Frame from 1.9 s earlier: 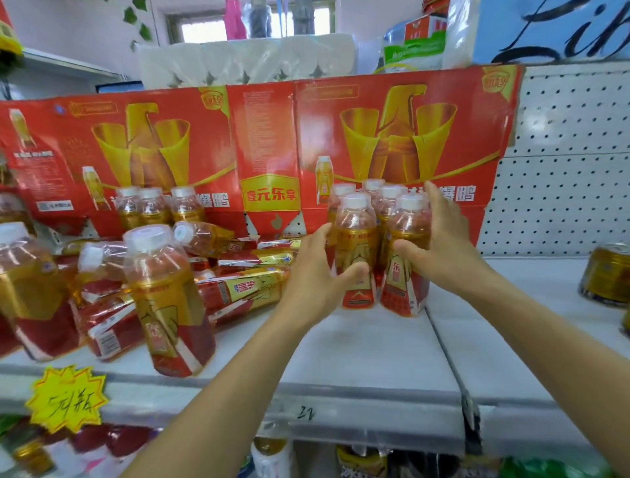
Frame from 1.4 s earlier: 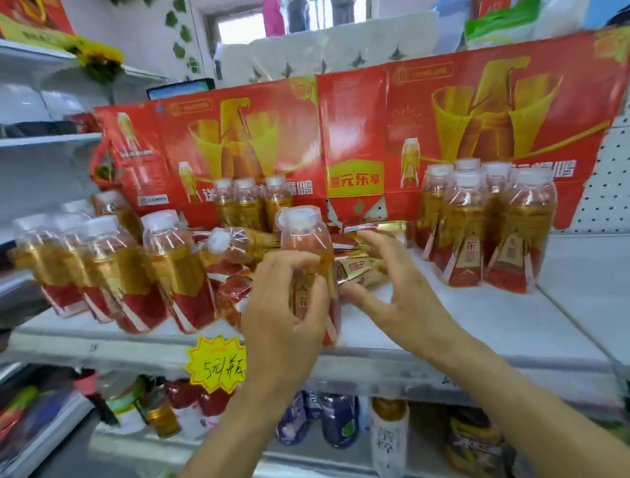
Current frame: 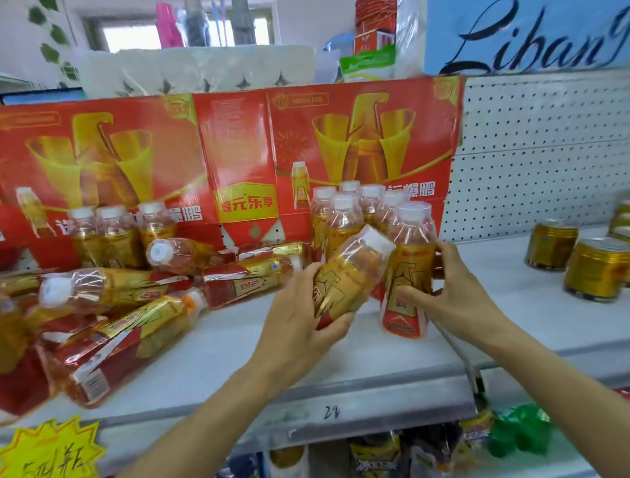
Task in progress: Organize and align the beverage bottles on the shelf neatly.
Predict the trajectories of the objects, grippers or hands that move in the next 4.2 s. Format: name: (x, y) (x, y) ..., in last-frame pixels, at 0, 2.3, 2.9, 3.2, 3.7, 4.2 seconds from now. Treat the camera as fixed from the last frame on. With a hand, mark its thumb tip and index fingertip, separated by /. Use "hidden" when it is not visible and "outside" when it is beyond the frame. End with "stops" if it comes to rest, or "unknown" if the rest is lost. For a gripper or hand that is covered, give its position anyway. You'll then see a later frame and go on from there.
gold and red drink bottle: (248, 279) (312, 274) (305, 263) (293, 242) (289, 238) (285, 249)
gold and red drink bottle: (276, 253) (283, 250) (277, 226) (259, 225) (254, 223) (223, 230)
gold and red drink bottle: (108, 289) (108, 289) (108, 289) (108, 289) (108, 289) (72, 286)
left hand: (355, 312)/(327, 261) (298, 257)/(290, 230) (291, 249)/(279, 228) (281, 235)/(271, 220) (278, 240)/(268, 220) (171, 258)/(153, 223)
right hand: (397, 286)/(418, 239) (283, 235)/(287, 217) (287, 229)/(283, 213) (285, 216)/(274, 204) (284, 210)/(272, 199) (206, 252)/(181, 202)

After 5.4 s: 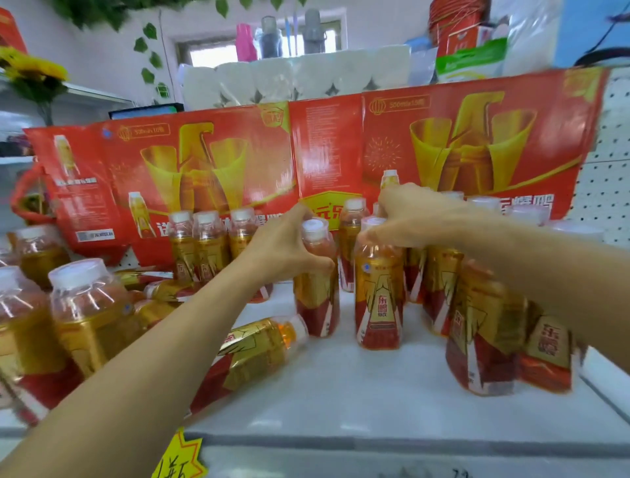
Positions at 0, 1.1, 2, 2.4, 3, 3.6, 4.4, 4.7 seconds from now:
gold and red drink bottle: (379, 286) (402, 268) (402, 268) (402, 268) (402, 268) hidden hidden hidden
gold and red drink bottle: (315, 279) (347, 253) (347, 253) (347, 253) (347, 253) (347, 253) hidden hidden
gold and red drink bottle: (246, 357) (246, 357) (176, 384) (220, 368) (272, 337) (390, 307) (385, 299) (385, 299)
gold and red drink bottle: (96, 320) (96, 320) (139, 321) (155, 318) (171, 327) (321, 305) (339, 297) (339, 297)
gold and red drink bottle: hidden hidden hidden hidden (130, 339) (130, 339) (130, 339) (133, 324)
left hand: (335, 264)/(315, 218) (313, 329)/(297, 291) (162, 381)/(119, 340) (181, 375)/(143, 347) (196, 378)/(180, 351) (348, 352)/(317, 306) (161, 318)/(147, 304) (162, 321)/(159, 318)
right hand: (359, 236)/(389, 227) (328, 323)/(323, 290) (195, 327)/(236, 303) (219, 331)/(286, 289) (281, 340)/(322, 249) (386, 317)/(412, 229) (178, 337)/(189, 292) (165, 354)/(186, 300)

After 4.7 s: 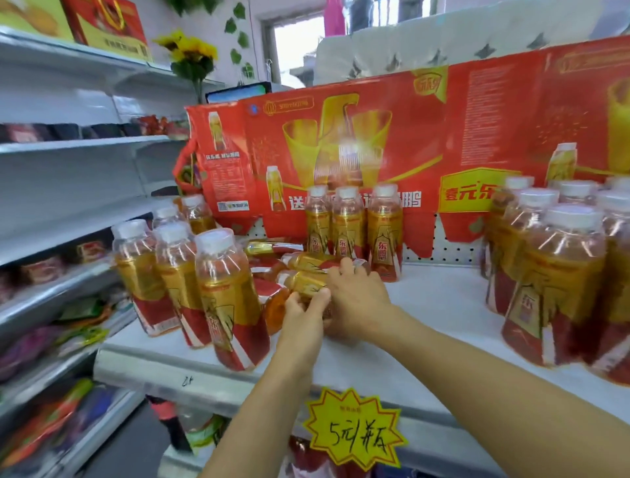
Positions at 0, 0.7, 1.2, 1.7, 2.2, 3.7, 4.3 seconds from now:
gold and red drink bottle: (315, 291) (423, 283) (452, 264) (449, 227) (437, 218) (437, 218) hidden
gold and red drink bottle: (385, 233) (385, 233) (385, 233) (401, 233) (395, 227) stops
gold and red drink bottle: (320, 262) (332, 273) (351, 279) (351, 279) (351, 279) (426, 282) (444, 255)
gold and red drink bottle: (232, 301) (232, 301) (232, 301) (232, 301) (232, 301) (264, 295) (388, 257)
left hand: (327, 291)/(322, 287) (353, 242)/(340, 228) (396, 217)/(397, 157) (396, 219)/(417, 180) (353, 250)/(329, 211) (295, 344)/(252, 302) (407, 303)/(378, 263)
right hand: (322, 321)/(334, 273) (393, 252)/(418, 201) (454, 245)/(437, 199) (455, 205)/(438, 180) (371, 205)/(366, 190) (399, 301)/(436, 274) (439, 246)/(439, 197)

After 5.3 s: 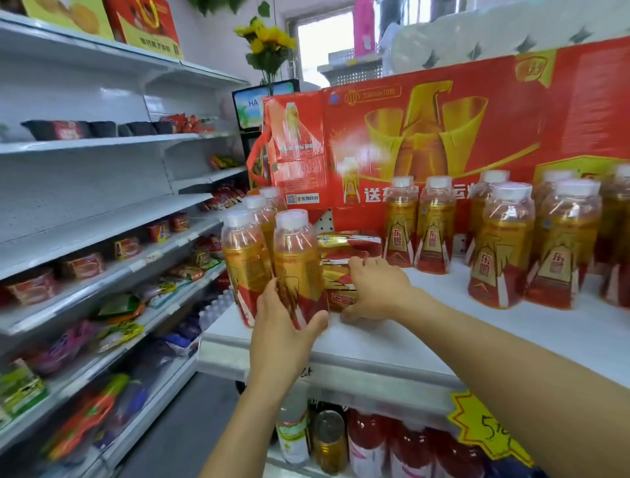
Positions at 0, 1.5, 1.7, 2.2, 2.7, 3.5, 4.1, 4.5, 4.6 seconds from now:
gold and red drink bottle: (299, 268) (522, 273) stops
gold and red drink bottle: (246, 266) (246, 266) (246, 266) (246, 266) (248, 268) (347, 254) (385, 242) (372, 238) (372, 238)
gold and red drink bottle: (340, 288) (616, 278) (615, 266) (615, 266) (615, 266) (615, 266) (615, 266) hidden hidden
gold and red drink bottle: (340, 258) (340, 258) (340, 258) (340, 258) (323, 267) (400, 252) (425, 244) (393, 221) (393, 221)
gold and red drink bottle: (348, 241) (348, 241) (348, 241) (348, 241) (348, 241) (348, 241) (348, 241) (348, 241) (331, 248)
gold and red drink bottle: (260, 219) (260, 219) (260, 219) (260, 219) (260, 219) (260, 219) (260, 219) (260, 219) (256, 242)
left hand: (327, 310)/(276, 274) (563, 330)/(516, 287) (528, 314)/(476, 266) (296, 285)/(256, 257) (268, 296)/(243, 269) (365, 282)/(344, 250) (384, 271)/(366, 238) (272, 255)/(226, 218) (274, 261)/(235, 223)
right hand: (339, 315)/(353, 266) (576, 308)/outside (619, 277)/outside (344, 280)/(344, 243) (321, 286)/(341, 254) (392, 232)/(394, 187) (402, 185)/(397, 157) (316, 240)/(316, 215) (316, 249)/(324, 216)

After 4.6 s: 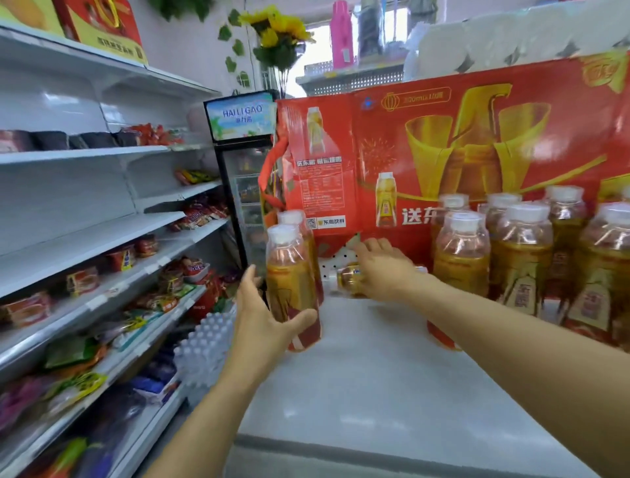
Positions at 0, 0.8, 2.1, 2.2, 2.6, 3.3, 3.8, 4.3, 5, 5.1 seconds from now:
gold and red drink bottle: (460, 276) (460, 276) (460, 276) (460, 276) (460, 276) (461, 280) (434, 271) stops
gold and red drink bottle: (522, 261) (522, 261) (522, 261) (522, 261) (522, 261) (522, 261) (522, 261) (522, 261) (540, 271) (542, 269)
gold and red drink bottle: (359, 280) (375, 271) (392, 271) (391, 272) (386, 271) stops
gold and red drink bottle: (292, 288) (299, 303) (318, 334) stops
gold and red drink bottle: (303, 246) (303, 246) (330, 261) (342, 266) (343, 269) (343, 275) (343, 275) (345, 272) stops
left hand: (315, 311)/(255, 261) (317, 337)/(297, 292) (339, 219)/(334, 224) (353, 219)/(347, 223) (359, 223)/(350, 222) (397, 227)/(404, 185) (394, 238)/(402, 192) (350, 267)/(361, 211) (370, 248)/(388, 204) (370, 249)/(387, 203)
right hand: (353, 285)/(356, 244) (354, 270)/(372, 229) (376, 228)/(366, 213) (377, 229)/(366, 213) (375, 226)/(359, 214) (440, 233)/(440, 213) (424, 232)/(407, 215) (420, 231)/(405, 203) (514, 245)/(519, 223) (524, 241)/(530, 219)

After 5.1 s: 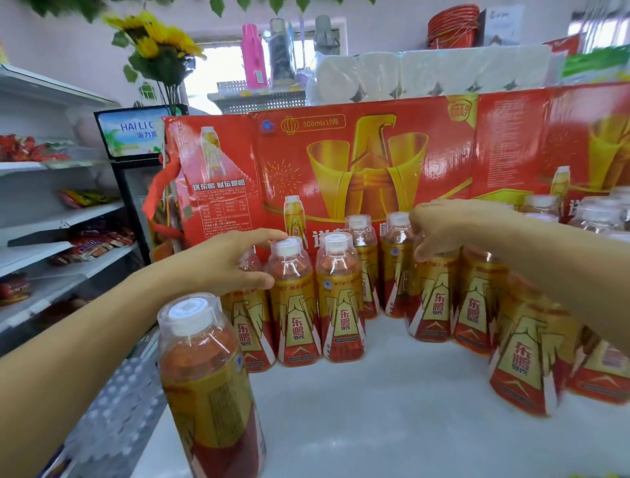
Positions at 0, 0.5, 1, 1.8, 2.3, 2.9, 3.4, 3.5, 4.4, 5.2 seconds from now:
gold and red drink bottle: (534, 335) (534, 335) (534, 335) (534, 335) (534, 335) (534, 335) (541, 328) (534, 328) (289, 337) (291, 330)
gold and red drink bottle: (210, 394) (210, 394) (210, 394) (210, 394) (210, 394) (238, 383) (250, 366) (250, 365) (236, 337) (230, 359)
gold and red drink bottle: (249, 313) (248, 313) (250, 313) (250, 314) (230, 274) stops
gold and red drink bottle: (364, 266) (364, 266) (379, 278) (384, 292) stops
left hand: (275, 280)/(291, 229) (280, 276)/(295, 232) (278, 277)/(293, 229) (276, 269)/(281, 224) (164, 292)/(213, 297) (288, 457)/(229, 373) (299, 440)/(246, 384) (293, 433)/(242, 380) (284, 391)/(229, 352) (355, 379)/(311, 315)
right hand: (417, 258)/(420, 237) (360, 226)/(356, 196) (361, 235)/(358, 227) (365, 244)/(354, 230) (353, 252)/(362, 213) (341, 389)/(351, 331) (495, 359)/(565, 320) (487, 360)/(544, 332) (280, 377)/(305, 330) (372, 362)/(379, 308)

